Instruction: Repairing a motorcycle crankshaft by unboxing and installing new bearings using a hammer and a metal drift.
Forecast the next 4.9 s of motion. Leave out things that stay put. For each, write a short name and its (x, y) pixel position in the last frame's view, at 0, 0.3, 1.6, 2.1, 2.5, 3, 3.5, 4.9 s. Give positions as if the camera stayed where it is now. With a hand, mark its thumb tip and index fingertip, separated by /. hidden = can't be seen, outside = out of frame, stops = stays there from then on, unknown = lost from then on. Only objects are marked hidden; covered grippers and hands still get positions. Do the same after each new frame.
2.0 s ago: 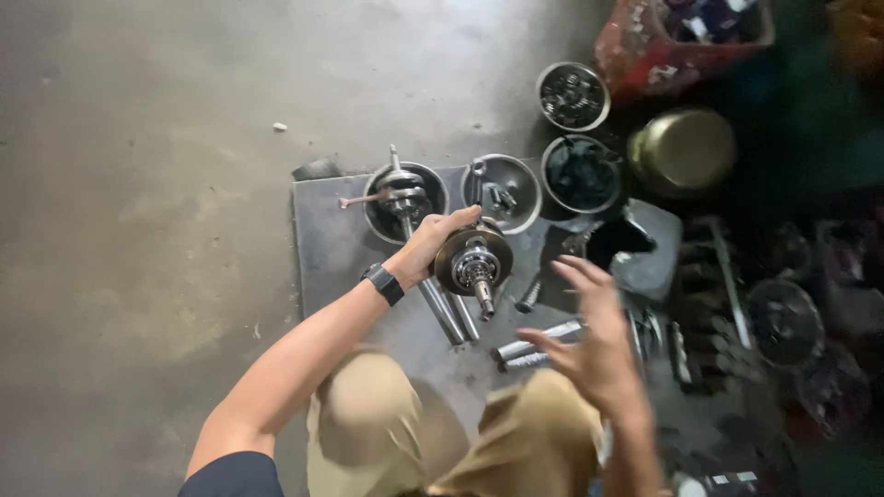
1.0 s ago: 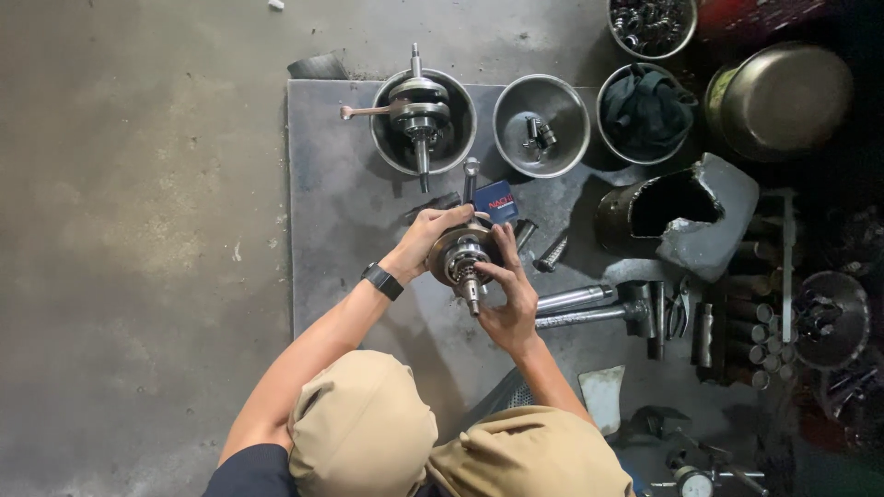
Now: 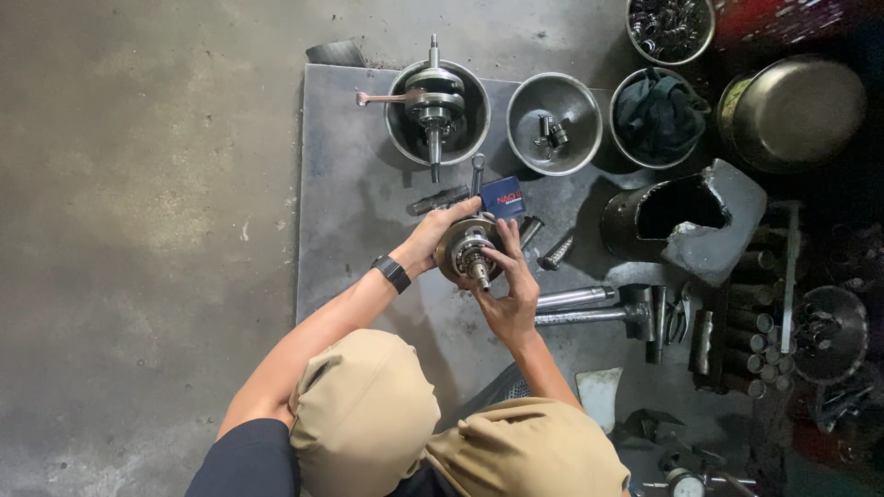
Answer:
right hand: (465, 276)/(484, 247) (466, 279)/(483, 251) (457, 284)/(495, 231) (461, 284)/(491, 235) (456, 283)/(494, 234) (456, 285)/(492, 236) (466, 282)/(486, 261) (464, 286)/(483, 260)

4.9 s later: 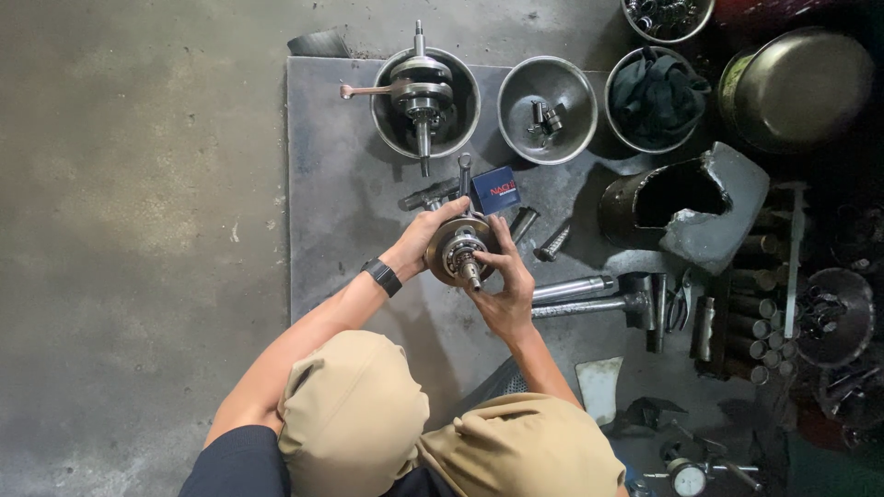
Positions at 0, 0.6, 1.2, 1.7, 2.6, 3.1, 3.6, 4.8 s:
steel crankshaft with silver connecting rod: (463, 250) (462, 250) (484, 276) (543, 241) (474, 234) (495, 233) (492, 232) (483, 252)
small steel hammer: (431, 197) (431, 197) (431, 197) (431, 197) (431, 197) (431, 197) (431, 197) (709, 359)
tubular metal drift: hidden hidden (477, 208) (477, 208) (495, 293) (649, 233) (554, 217) (515, 251)
left hand: (459, 200)/(473, 213) (458, 201)/(471, 215) (487, 213)/(504, 231) (555, 289)/(527, 199) (484, 261)/(460, 191) (500, 268)/(489, 201) (499, 274)/(490, 206) (492, 282)/(478, 224)
right hand: (458, 279)/(475, 253) (457, 283)/(477, 250) (514, 189)/(502, 216) (618, 167)/(580, 193) (478, 262)/(489, 257) (617, 250)/(647, 231) (523, 234)/(551, 210) (689, 422)/(719, 365)

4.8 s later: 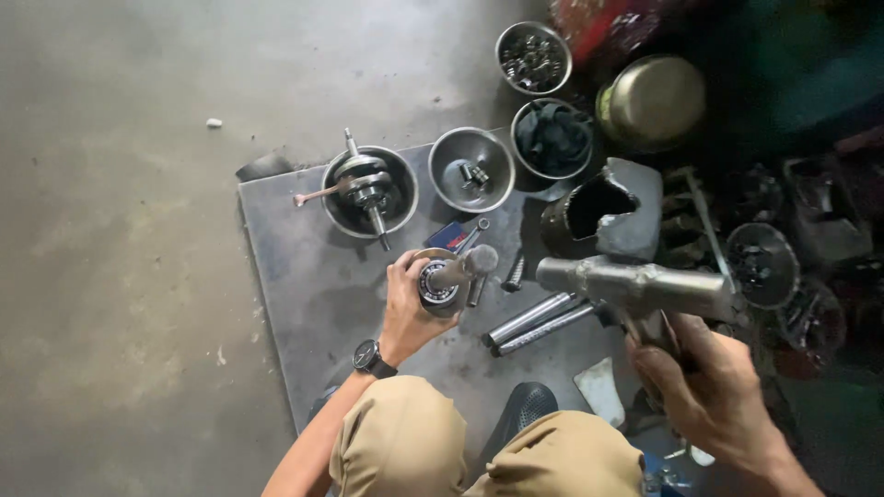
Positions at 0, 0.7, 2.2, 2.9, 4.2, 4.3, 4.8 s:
steel crankshaft with silver connecting rod: (439, 280) (459, 287) (467, 284) (467, 281) (461, 286) (465, 285) (455, 291)
small steel hammer: (642, 304) (630, 315) (860, 269) hidden outside (866, 417) (863, 445)
tubular metal drift: (463, 268) (477, 280) (505, 273) (504, 276) (503, 281) (505, 278) (497, 283)
left hand: (456, 305)/(427, 257) (472, 315)/(449, 264) (476, 317)/(456, 259) (475, 315)/(460, 258) (472, 312)/(457, 262) (475, 315)/(460, 262) (467, 319)/(450, 268)
right hand: (638, 353)/(641, 300) (639, 374)/(644, 312) (649, 359)/(654, 327) (768, 371)/(749, 367) (883, 413)/outside (869, 414)/(876, 426) (678, 390)/(681, 375)

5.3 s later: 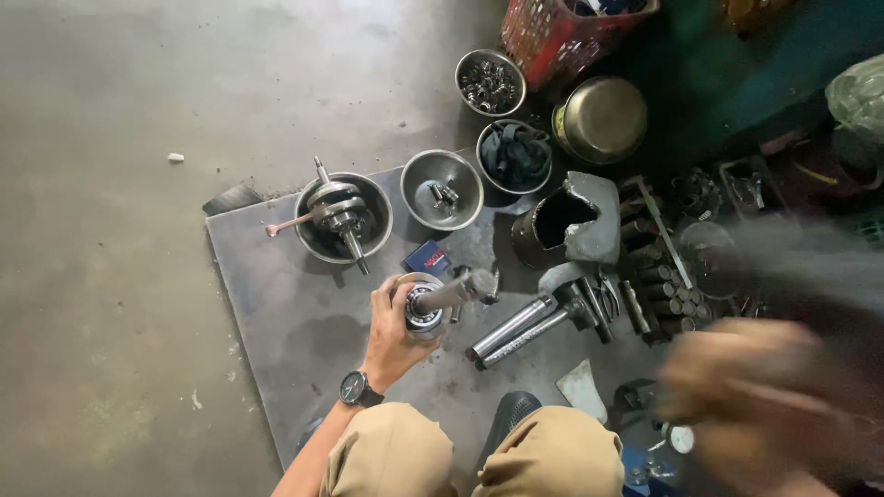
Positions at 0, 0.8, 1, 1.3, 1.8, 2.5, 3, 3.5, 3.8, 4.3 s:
steel crankshaft with silver connecting rod: (423, 304) (397, 298) (402, 297) (439, 277) (396, 292) (459, 231) (476, 254) (457, 254) (454, 258) (451, 258)
small steel hammer: (773, 297) (469, 254) (467, 246) (463, 267) stops
tubular metal drift: (457, 291) (391, 301) (404, 295) (492, 228) (486, 263) (497, 275) (510, 290) stops
left hand: (435, 333)/(411, 282) (415, 325)/(374, 268) (418, 322)/(380, 263) (454, 308)/(425, 242) (411, 322)/(375, 259) (475, 274)/(420, 227) (419, 163)/(453, 176) (418, 182)/(428, 220) (414, 188)/(423, 219) (413, 194)/(425, 217)
right hand: (598, 362)/(606, 344) (471, 267)/(484, 243) (471, 256)/(483, 236) (462, 257)/(469, 238) (474, 276)/(483, 289) (552, 142)/(495, 148) (515, 182)/(480, 193) (471, 175)/(448, 197) (463, 165)/(442, 190) (457, 165)/(438, 192)

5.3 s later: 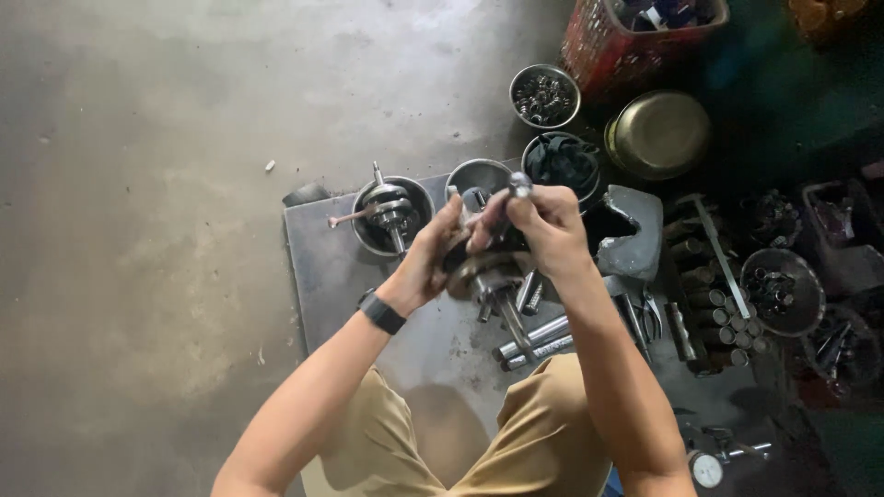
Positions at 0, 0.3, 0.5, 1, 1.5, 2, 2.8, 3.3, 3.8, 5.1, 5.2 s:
steel crankshaft with silver connecting rod: (488, 265) (466, 263) (437, 246) (488, 271) (493, 283) (533, 214) (464, 222) (464, 209) stops
blue NACHI bearing box: (474, 258) (474, 258) (474, 258) (474, 258) (474, 258) (474, 258) (408, 280) (450, 264) (455, 260) (465, 211) (485, 202)
left hand: (455, 199)/(476, 225) (414, 203)/(445, 217) (375, 203)/(399, 207) (416, 219)/(459, 221) (455, 235)/(487, 232) (495, 293)/(479, 256) (409, 324)/(384, 276) (451, 310)/(435, 255) (457, 311)/(443, 256) (465, 298)/(453, 239) (479, 294)/(479, 239)
right hand: (512, 198)/(486, 220) (508, 192)/(491, 191) (496, 272)/(497, 225) (502, 281)/(501, 292) (526, 219)/(529, 216) (567, 257)/(576, 251) (457, 272)/(463, 266) (459, 286)/(456, 273) (466, 259)/(463, 275) (491, 273)/(472, 274) (507, 272)/(477, 267)

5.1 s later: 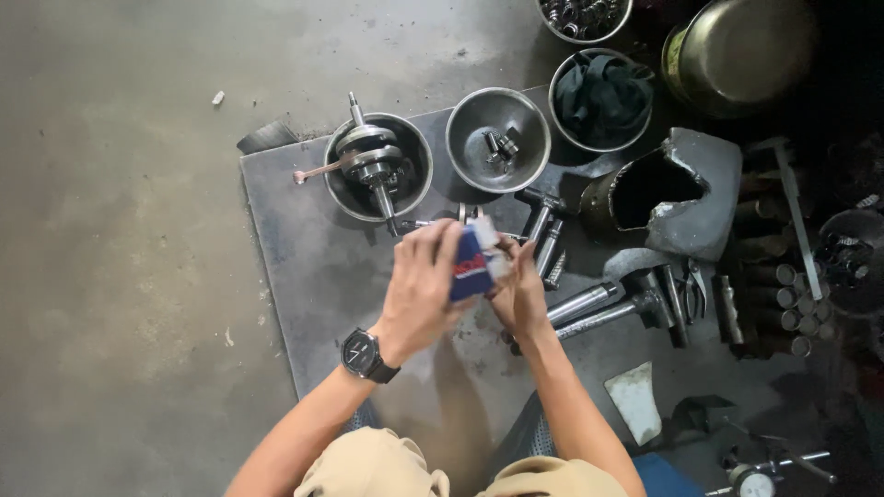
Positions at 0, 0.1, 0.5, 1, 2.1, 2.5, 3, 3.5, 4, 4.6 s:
blue NACHI bearing box: (470, 262) (509, 276) (436, 265) (421, 273) (421, 273) (421, 273) (421, 273) (433, 282) (446, 290) (513, 315)
new steel ball bearing: (503, 262) (505, 264) (514, 268) (474, 258) (447, 279) (475, 264) (492, 318) (512, 325) (513, 313) (513, 298)
translucent plastic bearing wrapper: hidden hidden (510, 267) (470, 254) (446, 277) (465, 257) (434, 263) (435, 275) (450, 271) hidden
left hand: (471, 291)/(457, 220) (490, 289)/(493, 225) (441, 313)/(428, 243) (471, 275)/(477, 259) (441, 254)/(448, 259) (468, 268)/(455, 227) (427, 267)/(433, 255) (438, 303)/(439, 256) (445, 315)/(439, 268) (469, 313)/(474, 240)
right hand: (506, 249)/(482, 247) (526, 244)/(489, 236) (541, 234)/(507, 244) (495, 252)/(497, 243) (448, 279)/(449, 279) (478, 266)/(471, 246) (491, 301)/(481, 285) (510, 296)/(502, 294) (446, 313)/(451, 278) (483, 298)/(490, 277)

